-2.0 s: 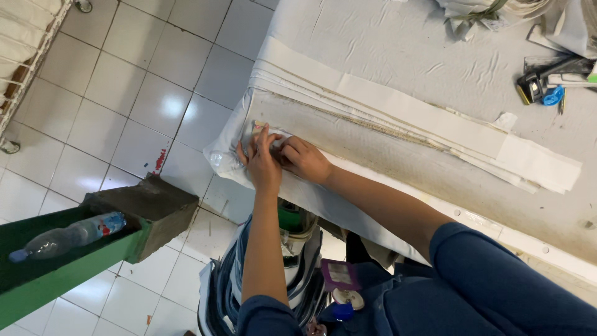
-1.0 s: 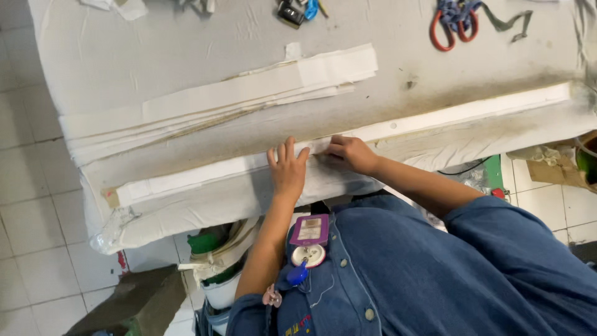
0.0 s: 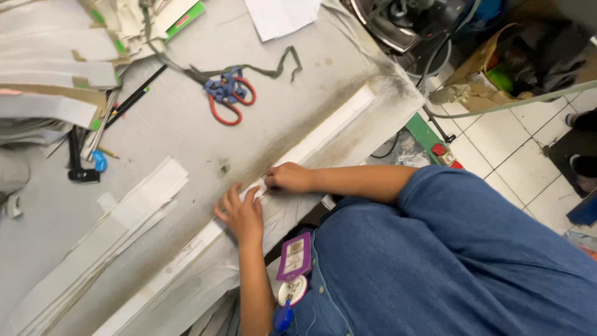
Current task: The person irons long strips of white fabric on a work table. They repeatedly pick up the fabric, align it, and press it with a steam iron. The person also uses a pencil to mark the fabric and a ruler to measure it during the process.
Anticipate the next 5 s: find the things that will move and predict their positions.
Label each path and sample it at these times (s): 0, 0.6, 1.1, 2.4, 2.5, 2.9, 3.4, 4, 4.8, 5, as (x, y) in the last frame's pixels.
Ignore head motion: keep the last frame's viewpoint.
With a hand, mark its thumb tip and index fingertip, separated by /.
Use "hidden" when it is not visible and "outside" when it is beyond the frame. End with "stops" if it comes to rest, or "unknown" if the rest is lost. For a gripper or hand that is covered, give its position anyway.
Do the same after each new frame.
short yellow pencil: (269, 187) (357, 106) (394, 80) (372, 92) (383, 85) (386, 89) (381, 87) (366, 96) (295, 169) (292, 173)
left hand: (258, 205)/(259, 194) (340, 124)/(348, 113) (345, 122)/(353, 109) (346, 119)/(356, 104) (347, 118)/(357, 103) (353, 118)/(363, 103) (355, 114)/(364, 101) (347, 123)/(345, 110) (270, 196)/(269, 187) (268, 197)/(267, 188)
right hand: (274, 193)/(277, 189) (361, 118)/(362, 114) (391, 94)/(394, 90) (371, 102)/(373, 101) (379, 93)/(377, 96) (379, 94)/(381, 90) (374, 95)/(379, 93) (357, 106)/(361, 102) (292, 182)/(291, 175) (289, 183)/(290, 177)

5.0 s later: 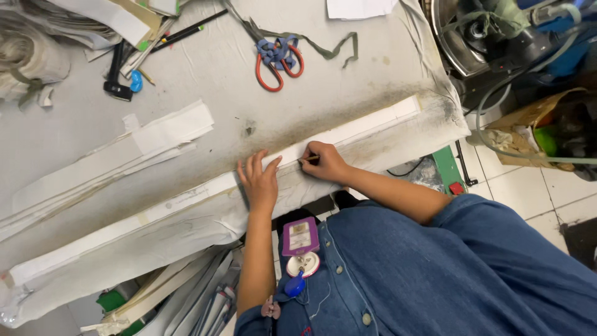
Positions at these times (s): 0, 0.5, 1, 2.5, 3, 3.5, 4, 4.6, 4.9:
short yellow pencil: (310, 159) (198, 200) (226, 190) (216, 158) (122, 218) (74, 195) (25, 253) outside outside
left hand: (278, 173)/(281, 164) (171, 219)/(171, 211) (155, 228)/(154, 216) (203, 235)/(200, 225) (152, 244)/(140, 237) (90, 259)/(61, 260) (46, 265)/(13, 276) (44, 258)/(24, 256) (33, 265)/(4, 269)
right hand: (304, 167)/(306, 161) (195, 207)/(191, 203) (219, 200)/(221, 195) (206, 167)/(210, 167) (121, 231)/(120, 222) (77, 208)/(77, 206) (30, 264)/(27, 259) (5, 243)/(5, 241) (5, 266)/(4, 258)

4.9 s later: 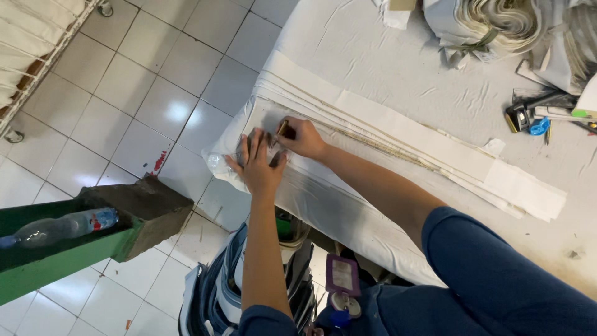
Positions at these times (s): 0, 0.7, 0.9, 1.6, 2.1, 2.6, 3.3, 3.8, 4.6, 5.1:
long white template ruler with holes: (551, 292) (568, 298) (574, 299) (490, 276) outside (567, 290) (507, 220) stops
white fabric strip with tan backing: (340, 185) (340, 185) (340, 185) (340, 185) (340, 185) (340, 185) (340, 185) (460, 248) (335, 232) (105, 281)
short yellow pencil: (280, 131) (288, 116) hidden hidden hidden hidden hidden hidden hidden hidden
left hand: (283, 159)/(267, 141) (282, 157)/(266, 140) (259, 158)/(254, 137) (415, 213)/(404, 181) (514, 286)/(552, 257) (382, 158)/(383, 160) outside (421, 265)/(453, 261) (263, 275)/(253, 281) (107, 307)/(97, 301)
right hand: (275, 142)/(278, 134) (285, 128)/(288, 124) (326, 145)/(324, 138) (499, 306)/(503, 268) outside outside (596, 335)/outside outside (402, 287)/(402, 290) (310, 302)/(308, 290)

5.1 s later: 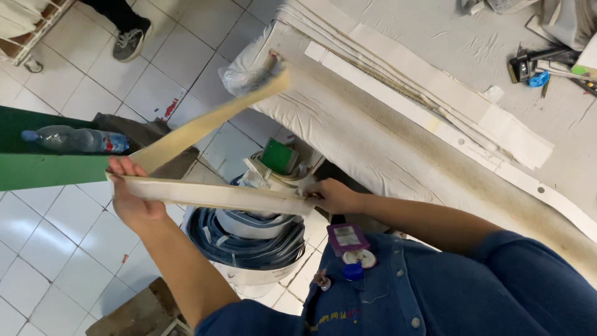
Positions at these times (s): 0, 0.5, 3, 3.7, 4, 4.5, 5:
long white template ruler with holes: (497, 163) (497, 163) (497, 163) (502, 184) (439, 184) (429, 175) (493, 203)
white fabric strip with tan backing: (119, 177) (240, 146) hidden hidden hidden hidden hidden
long white fabric strip: hidden hidden (438, 184) (461, 189) stops
left hand: (125, 176)/(118, 168) (241, 130)/(219, 144) unknown
right hand: (306, 208)/(305, 201) (372, 209)/(370, 205) outside outside (582, 284)/outside outside outside

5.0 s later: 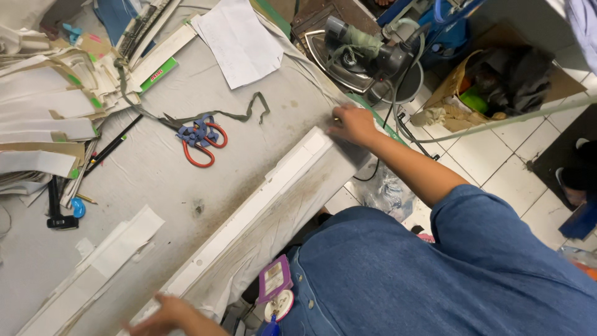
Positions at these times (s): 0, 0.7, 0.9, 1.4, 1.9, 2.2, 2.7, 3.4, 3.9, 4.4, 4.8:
short yellow pencil: hidden hidden hidden (342, 117) (330, 147) (324, 147) (296, 177) (228, 238) (218, 238) (159, 310) hidden
steam iron with hose: (354, 54) (354, 54) (358, 56) (346, 138) (327, 148) (322, 151) (300, 172) (247, 220) (239, 223) (191, 278) (193, 275)
left hand: (166, 280)/(140, 293) (317, 162)/(312, 152) (318, 166)/(315, 148) (316, 169)/(313, 155) (247, 221)/(248, 219) (287, 199)/(280, 186) (215, 249)/(205, 243) (209, 273)/(207, 271) (209, 274)/(206, 270) (139, 329)/(141, 333) outside
right hand: (333, 136)/(339, 126) (340, 107)/(332, 102) (352, 32)/(358, 11) (328, 129)/(335, 116) (317, 165)/(311, 147) (313, 167)/(308, 148) (288, 197)/(277, 175) (225, 255)/(222, 236) (212, 259)/(211, 235) (152, 334)/(149, 307) (289, 180)/(295, 166)

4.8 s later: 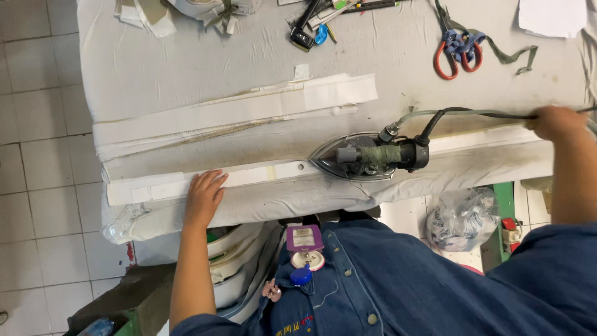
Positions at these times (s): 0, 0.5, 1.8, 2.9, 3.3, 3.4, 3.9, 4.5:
long white fabric strip: (303, 161) (308, 159) (273, 171) stops
short yellow pencil: hidden hidden (329, 162) (203, 179) (174, 185) (163, 185) (96, 201) (206, 179)
steam iron with hose: (362, 157) (362, 157) (328, 161) (217, 177) (192, 182) (181, 181) (128, 198) (223, 180)
left hand: (224, 196)/(227, 182) (120, 209)/(100, 223) (273, 186)/(273, 174) (166, 196)/(169, 197) (142, 200)/(145, 202) (128, 204)/(133, 206) (78, 251)/(73, 238) (133, 214)/(126, 197)
right hand: (511, 132)/(518, 125) (491, 185)/(503, 178) (316, 172)/(321, 152) (191, 196)/(198, 177) (163, 199)/(173, 179) (150, 202)/(161, 181) (85, 213)/(99, 193) (186, 195)/(202, 175)

